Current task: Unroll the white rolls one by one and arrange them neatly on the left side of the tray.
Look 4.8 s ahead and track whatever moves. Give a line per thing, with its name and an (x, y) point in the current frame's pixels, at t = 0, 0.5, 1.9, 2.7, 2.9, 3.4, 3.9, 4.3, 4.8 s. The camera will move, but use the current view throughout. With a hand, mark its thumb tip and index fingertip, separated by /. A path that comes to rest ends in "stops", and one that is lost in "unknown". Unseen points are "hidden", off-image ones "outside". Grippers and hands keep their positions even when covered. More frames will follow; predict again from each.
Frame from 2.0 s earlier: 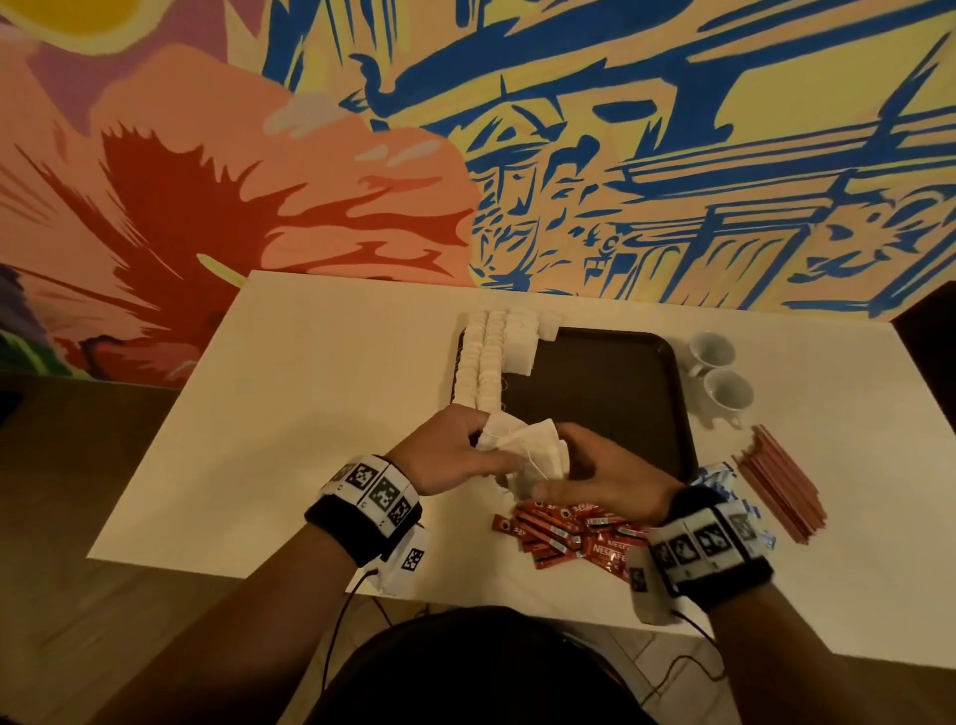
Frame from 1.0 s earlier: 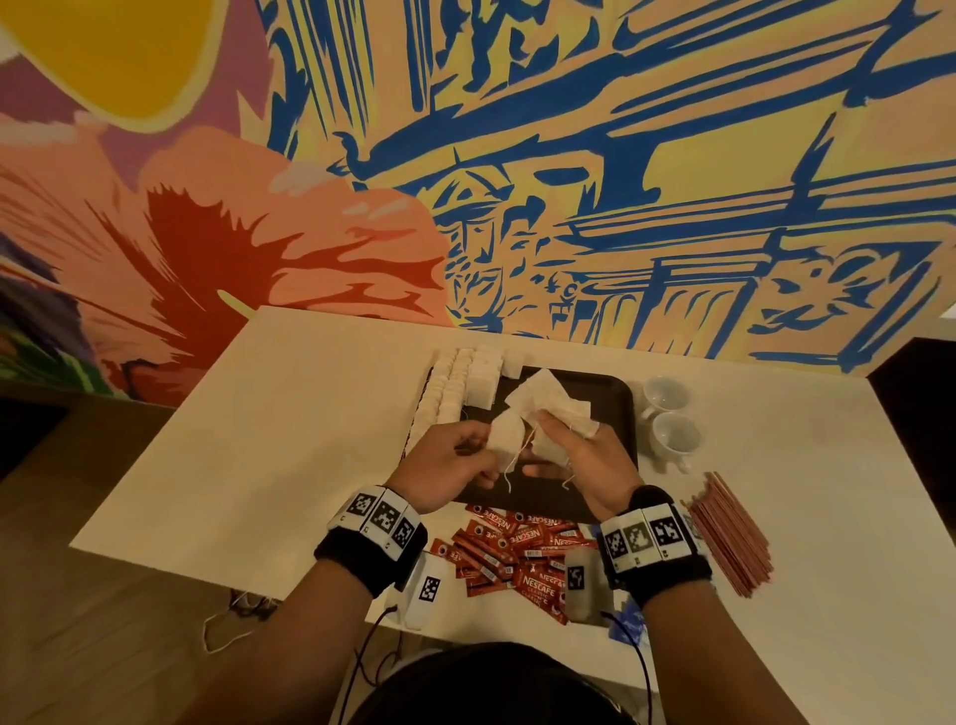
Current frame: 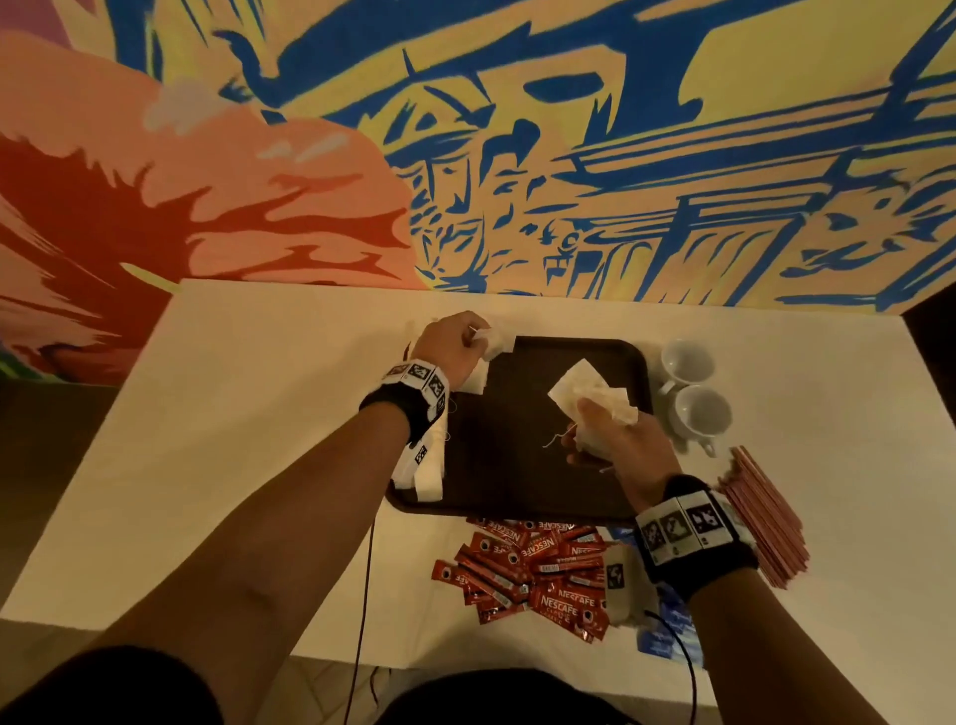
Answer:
bunch of white pouches: (593, 399) (581, 389) (591, 448) (484, 457) (447, 455) (475, 455) (553, 418) (549, 388) (546, 384)
white pouch: hidden hidden (512, 410) (408, 463) (368, 453) (378, 405) (441, 349) (474, 375) (469, 378)
left hand: (483, 339)/(487, 334) (507, 338)/(506, 338) (511, 406)/(507, 416) (371, 475)/(398, 452) (337, 442)/(348, 405) (359, 393)/(370, 383) (436, 340)/(432, 344) (472, 373)/(476, 369) (463, 363)/(474, 355)
right hand: (585, 400)/(573, 408) (571, 386)/(566, 387) (573, 440)/(552, 436) (434, 457)/(433, 415) (399, 458)/(407, 414) (440, 468)/(446, 446) (541, 413)/(531, 405) (542, 381)/(530, 379) (539, 374)/(528, 373)

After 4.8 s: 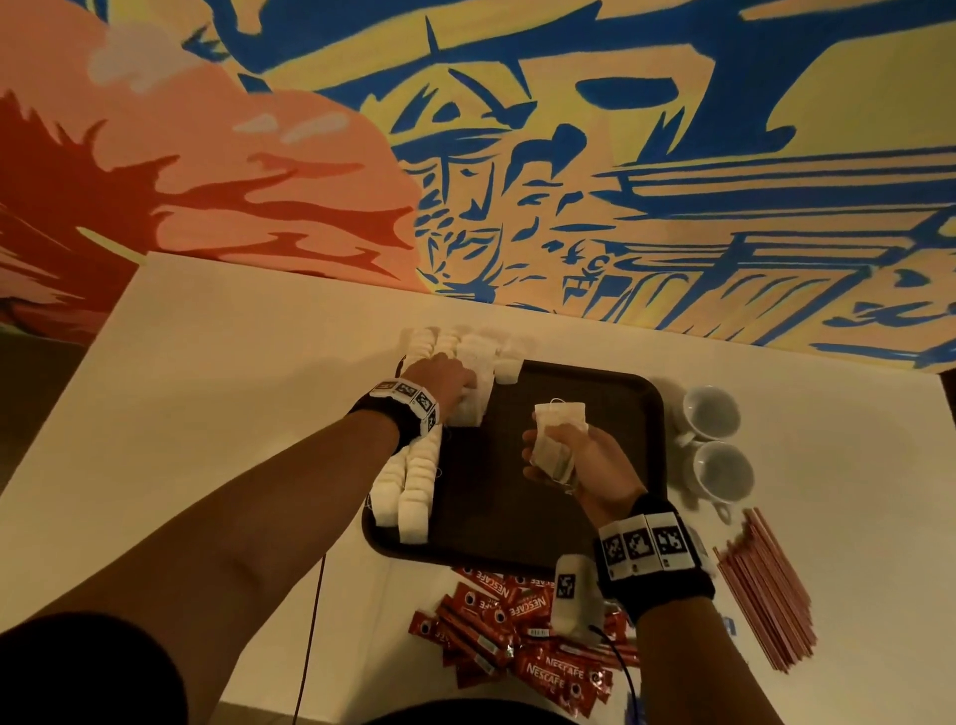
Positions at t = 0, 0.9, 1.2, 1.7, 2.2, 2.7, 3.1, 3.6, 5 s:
bunch of white pouches: (557, 437) (488, 495) (457, 543) (465, 631) (463, 676) (592, 593) (591, 539) (576, 500) (537, 463)
white pouch: (468, 405) (435, 462) hidden hidden hidden hidden hidden hidden hidden
white pouch: hidden hidden hidden (324, 617) (381, 691) (515, 596) (475, 517) (448, 407) (459, 427)
left hand: (462, 390)/(476, 380) (417, 430)/(427, 424) (401, 556)/(406, 515) (328, 591)/(338, 563) (380, 647)/(391, 672) (480, 581)/(493, 539) (463, 491)/(463, 488) (439, 400)/(442, 393) (479, 374)/(485, 371)
right hand: (551, 425)/(538, 420) (488, 483)/(468, 476) (431, 531)/(431, 499) (419, 621)/(420, 596) (430, 609)/(394, 583) (546, 588)/(532, 535) (583, 532)/(560, 510) (566, 496)/(553, 478) (533, 481)/(527, 455)

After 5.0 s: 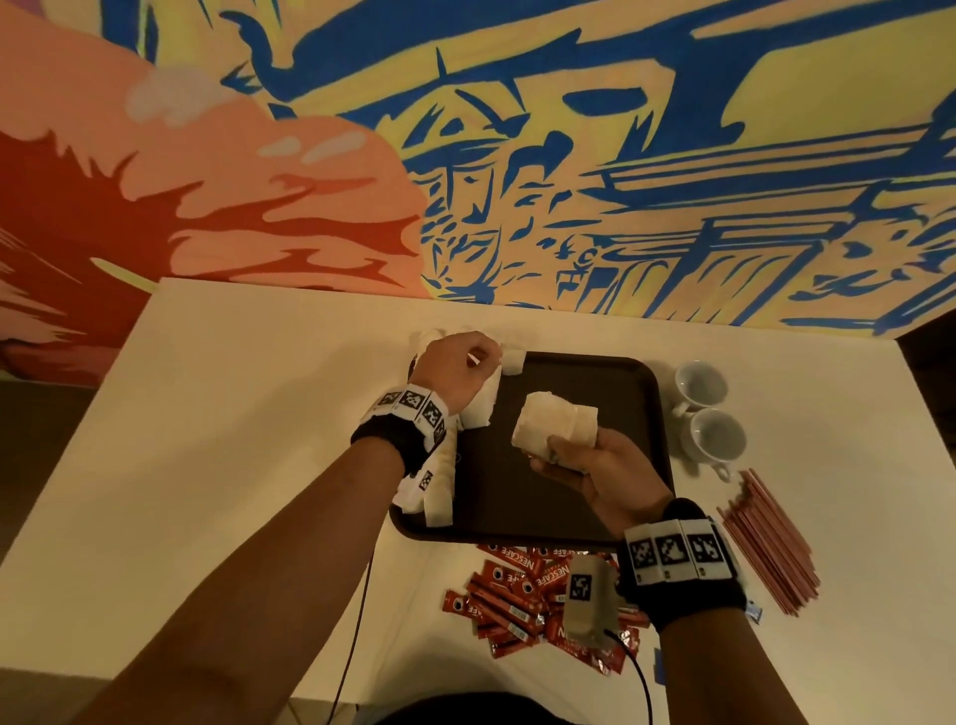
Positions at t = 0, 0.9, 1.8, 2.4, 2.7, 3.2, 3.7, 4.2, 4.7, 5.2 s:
bunch of white pouches: (554, 426) (647, 494) (658, 558) (584, 507) (573, 485) (549, 461) (517, 463) (501, 448) (506, 461) (480, 415)
white pouch: hidden (573, 471) (571, 530) (490, 462) (440, 382) (477, 419) (475, 419) hidden hidden hidden
left hand: (492, 356)/(498, 354) (562, 464)/(567, 447) (494, 508)/(504, 488) (489, 456)/(497, 453) (444, 379)/(444, 382) (470, 415)/(475, 397) (467, 403)/(477, 391) (501, 436)/(503, 438) (505, 452)/(509, 447) (480, 405)/(483, 401)
right hand: (553, 441)/(544, 421) (629, 463)/(603, 445) (613, 557)/(594, 503) (574, 511)/(538, 481) (564, 462)/(535, 451) (569, 441)/(513, 443) (524, 470)/(518, 419) (498, 451)/(512, 413) (515, 472)/(514, 459) (544, 548)/(551, 509)

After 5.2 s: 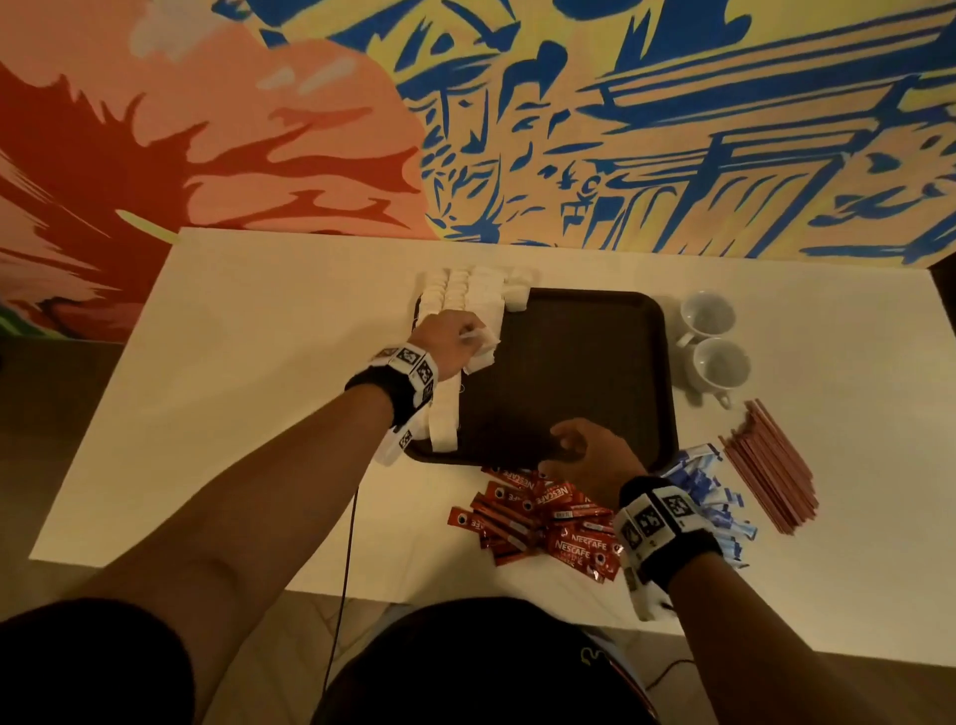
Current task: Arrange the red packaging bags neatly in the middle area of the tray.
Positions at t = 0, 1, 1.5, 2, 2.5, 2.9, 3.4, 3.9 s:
bunch of white pouches: (480, 342) (484, 357) stops
pile of red Nescafe sachets: (541, 522) (560, 519) (560, 519) (572, 517) (582, 511) (571, 548) (568, 529) (568, 529)
bunch of red Nescafe sachets: hidden hidden hidden hidden hidden (508, 458) (548, 415) (577, 400)
red Nescafe sachet: hidden hidden hidden (465, 525) (462, 540) (477, 542) hidden hidden
left hand: (479, 333)/(483, 330) (495, 341)/(493, 341) (487, 342)/(465, 315) (490, 333)/(490, 318) (475, 468)/(474, 469) (478, 546)/(471, 515) (463, 511)/(465, 494) (457, 495)/(458, 475)
right hand: (539, 464)/(549, 431) (496, 542)/(510, 470) (497, 530)/(503, 478) (500, 521)/(496, 484) (498, 509)/(493, 476) (515, 485)/(513, 448) (548, 431)/(539, 442) (565, 415)/(556, 416)

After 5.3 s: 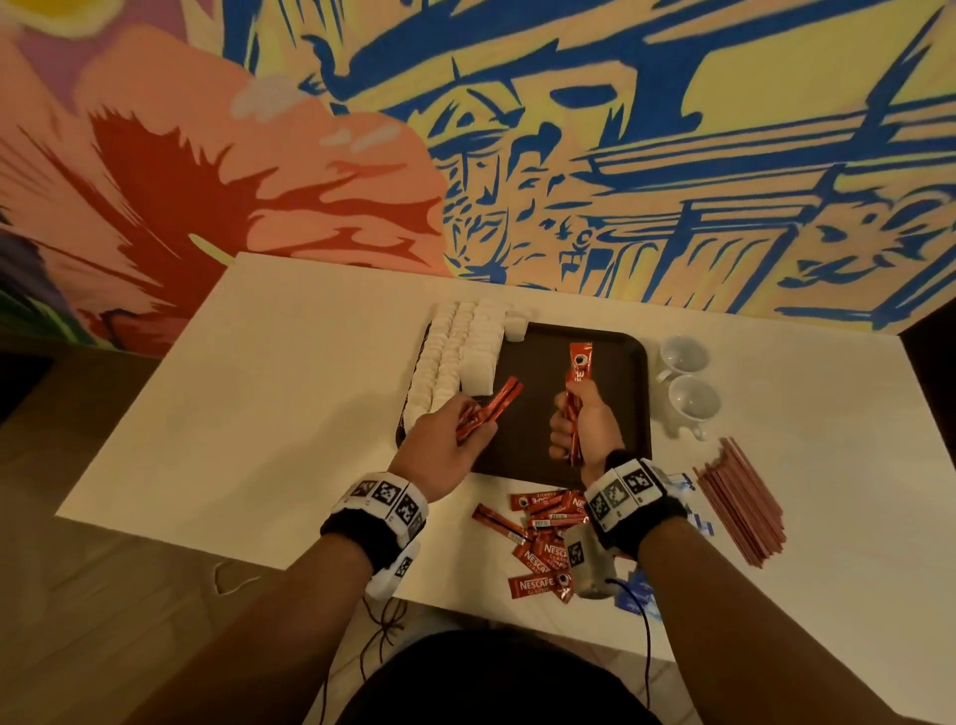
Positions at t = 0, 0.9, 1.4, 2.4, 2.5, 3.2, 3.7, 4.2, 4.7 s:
bunch of red Nescafe sachets: (577, 396) (566, 379) (510, 375) (635, 396) (643, 400) (649, 395) (608, 364) (616, 387) (622, 410)
red Nescafe sachet: (497, 402) (494, 390) (453, 383) (533, 403) (547, 404) (578, 406) (542, 382) (533, 346) (543, 345)
red Nescafe sachet: (475, 422) (498, 394) (470, 367) (593, 414) (611, 429) hidden hidden hidden hidden
left hand: (495, 422)/(485, 417) (487, 376)/(504, 406) (460, 372)/(466, 358) (531, 388)/(533, 389) (531, 392)/(536, 385) (564, 402)/(561, 393) (544, 386)/(547, 367) (528, 350)/(529, 340) (533, 344)/(537, 339)
right hand: (569, 382)/(562, 407) (544, 367)/(534, 371) (469, 365)/(473, 382) (599, 382)/(599, 385) (618, 389)/(613, 387) (604, 392)/(606, 416) (569, 371)/(569, 386) (593, 388)/(583, 388) (600, 409)/(590, 408)

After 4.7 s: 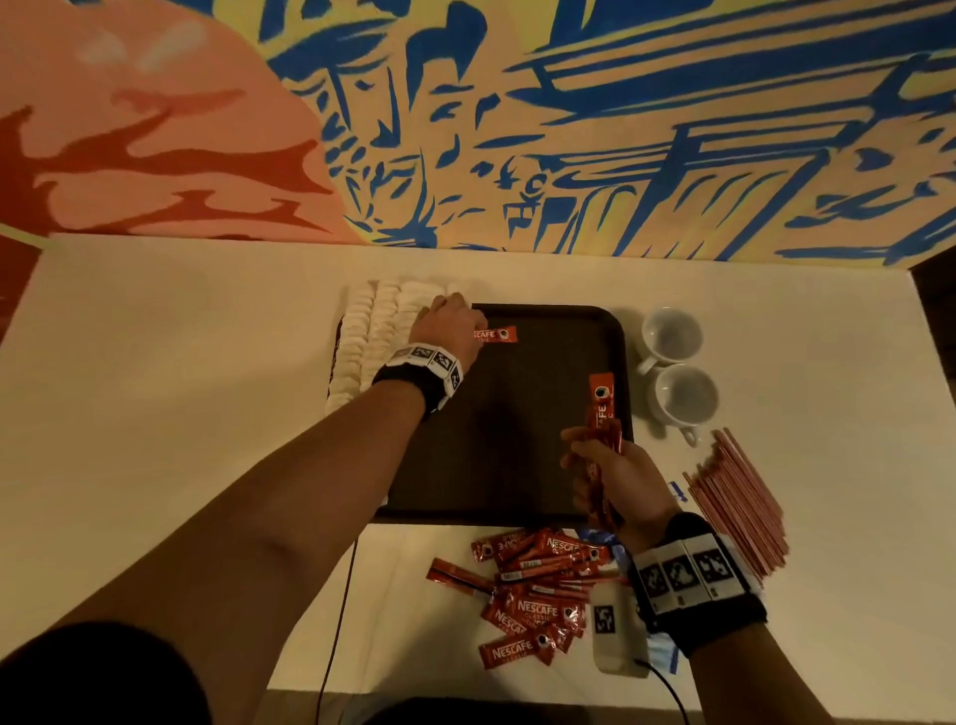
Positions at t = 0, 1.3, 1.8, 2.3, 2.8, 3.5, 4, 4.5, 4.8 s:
bunch of red Nescafe sachets: (602, 441) (596, 450) (591, 447) (597, 440) (614, 476) (638, 573) (578, 499) (554, 479) (615, 428)
red Nescafe sachet: hidden hidden hidden hidden (575, 480) (482, 544) (414, 522) (414, 537) (456, 441)
left hand: (479, 337)/(484, 327) (462, 351)/(459, 332) (446, 339)/(459, 324) (467, 339)/(469, 327) (577, 517)/(561, 469) (522, 585)/(506, 563) (356, 515)/(378, 496) (432, 549)/(436, 470) (455, 472)/(456, 409)
right hand: (573, 443)/(560, 439) (563, 451)/(552, 448) (560, 447)/(549, 444) (575, 430)/(552, 419) (591, 448)/(559, 446) (548, 596)/(557, 594) (490, 510)/(481, 503) (467, 512)/(482, 507) (556, 440)/(553, 451)

